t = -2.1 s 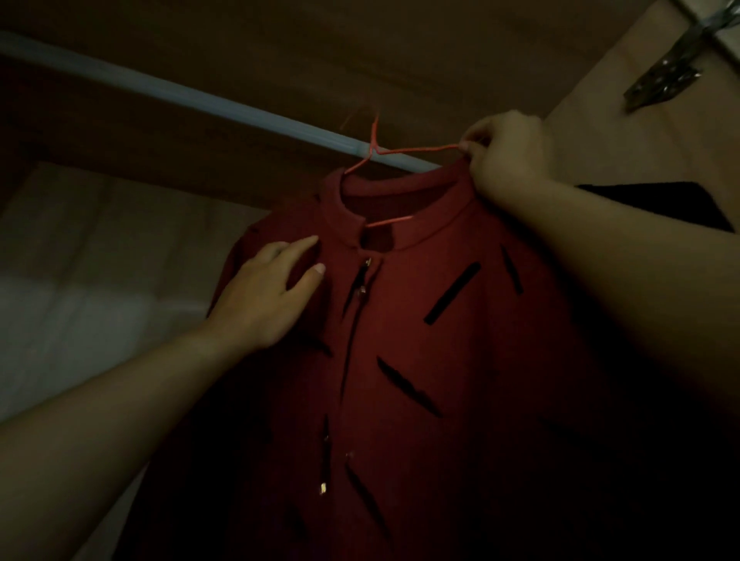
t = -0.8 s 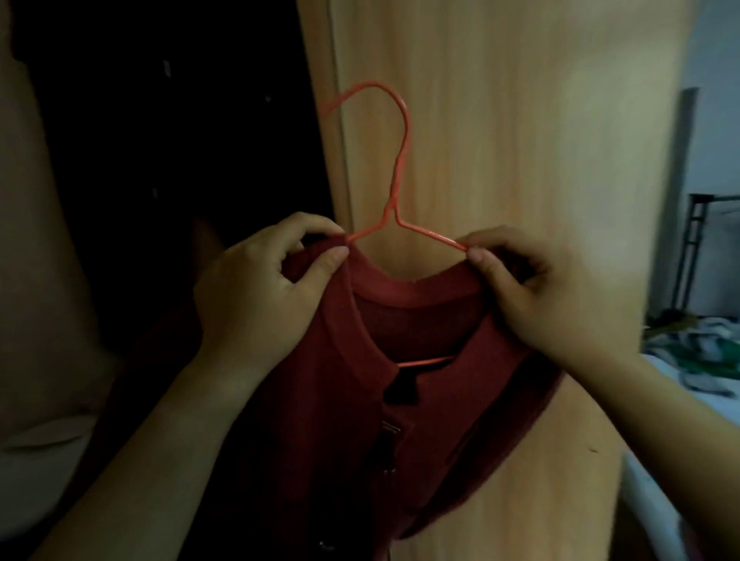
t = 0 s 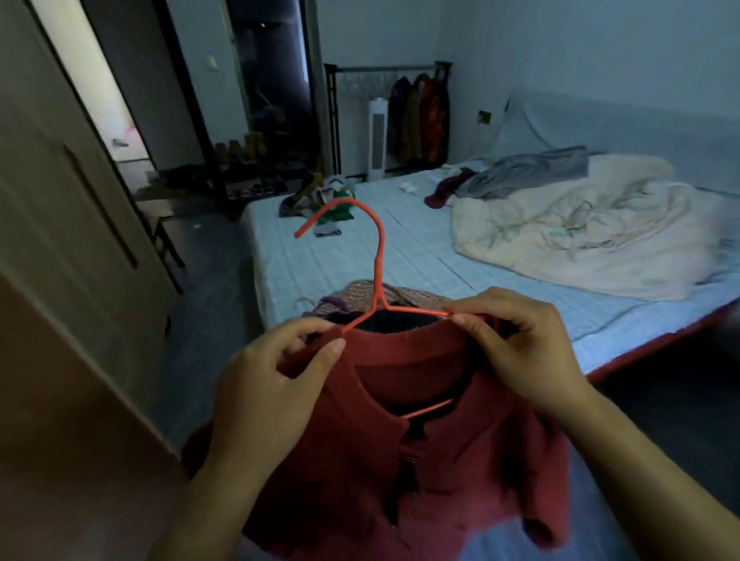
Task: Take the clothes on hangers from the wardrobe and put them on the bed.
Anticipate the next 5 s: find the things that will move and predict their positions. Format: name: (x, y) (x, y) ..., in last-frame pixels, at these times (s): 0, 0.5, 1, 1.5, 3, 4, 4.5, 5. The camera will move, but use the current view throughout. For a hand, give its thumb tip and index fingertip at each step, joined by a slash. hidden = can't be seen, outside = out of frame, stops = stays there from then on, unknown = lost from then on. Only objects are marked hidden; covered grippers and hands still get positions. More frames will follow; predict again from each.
red cardigan on orange hanger: (387, 474) (428, 381) (389, 376) (377, 355) stops
left hand: (339, 348)/(336, 333) (394, 247)/(387, 245) (373, 275)/(357, 278) (340, 345)/(321, 365) unknown
right hand: (455, 314)/(444, 304) (456, 239)/(449, 237) (396, 272)/(396, 271) (351, 330)/(344, 333) unknown

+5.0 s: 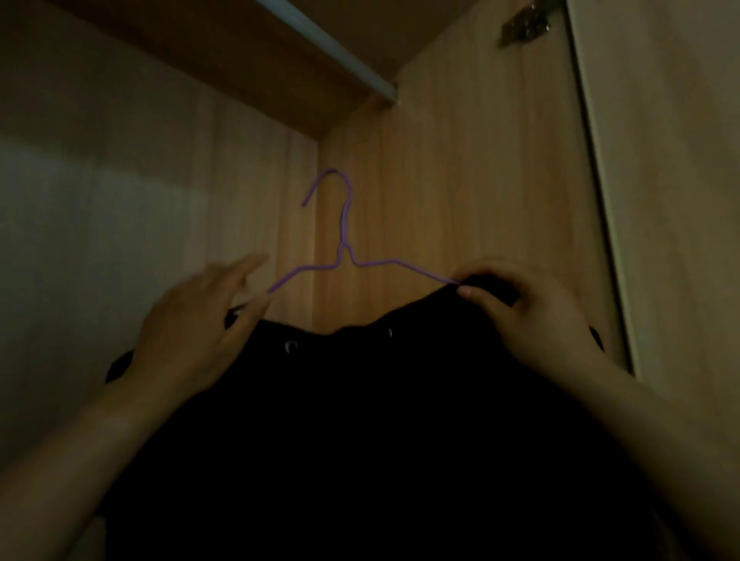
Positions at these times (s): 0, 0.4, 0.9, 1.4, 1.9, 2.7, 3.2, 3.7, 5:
black drawstring pants on purple hanger: (370, 451) outside hidden hidden hidden hidden hidden hidden hidden
left hand: (266, 294)/(264, 265) outside unknown
right hand: (458, 288)/(447, 284) outside unknown

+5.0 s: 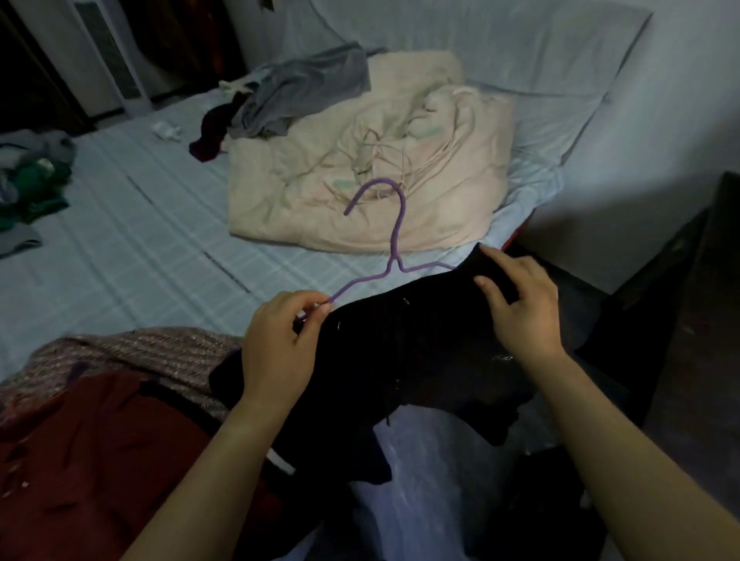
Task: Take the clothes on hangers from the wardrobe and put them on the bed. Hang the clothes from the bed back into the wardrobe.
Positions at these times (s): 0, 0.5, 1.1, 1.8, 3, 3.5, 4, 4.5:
red cardigan on orange hanger: (87, 468) (87, 468) (87, 468) (87, 468) (120, 533) (317, 395) (491, 232) (493, 131)
black drawstring pants on purple hanger: (387, 370) (333, 261) (321, 291) (306, 280) stops
left hand: (326, 303)/(329, 306) (265, 163)/(267, 166) (245, 232)/(231, 244) (2, 410)/(5, 419) outside (319, 271)/(311, 271) (495, 141)/(497, 142) (477, 25)/(475, 35)
right hand: (478, 276)/(484, 246) (374, 134)/(370, 116) (290, 213)/(285, 204) (77, 360)/(86, 355) (89, 357)/(87, 350) (413, 278)/(411, 268) (593, 119)/(591, 117) (550, 12)/(550, 9)

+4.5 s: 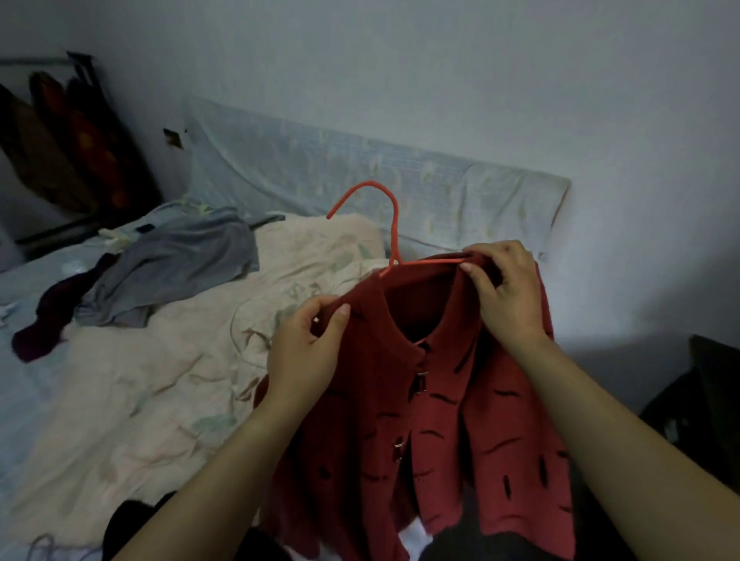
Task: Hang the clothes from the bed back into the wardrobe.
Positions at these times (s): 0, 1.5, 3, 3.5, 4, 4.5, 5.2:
red cardigan on orange hanger: (410, 416) outside stops
right hand: (466, 261)/(465, 249) outside unknown

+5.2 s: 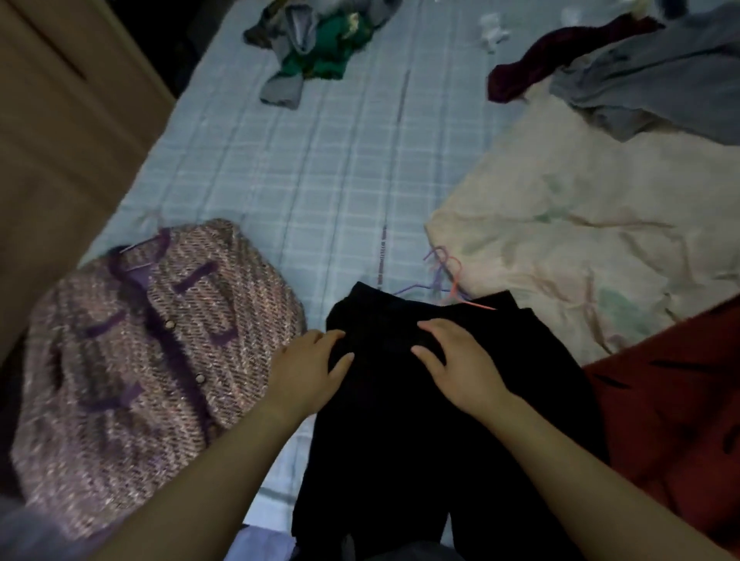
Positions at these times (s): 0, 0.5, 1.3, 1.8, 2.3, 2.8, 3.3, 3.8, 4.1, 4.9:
purple-trimmed tweed jacket on pink hanger: (156, 364) (156, 364) (167, 329) (110, 313) outside hidden hidden hidden outside outside
left hand: (351, 352)/(341, 331) (134, 320)/(138, 311) (106, 261)/(105, 264) (57, 249)/(60, 251) outside unknown
right hand: (416, 348)/(421, 325) (184, 321)/(204, 305) (158, 271)/(177, 261) (118, 242)/(138, 217) (2, 289)/(38, 257) unknown

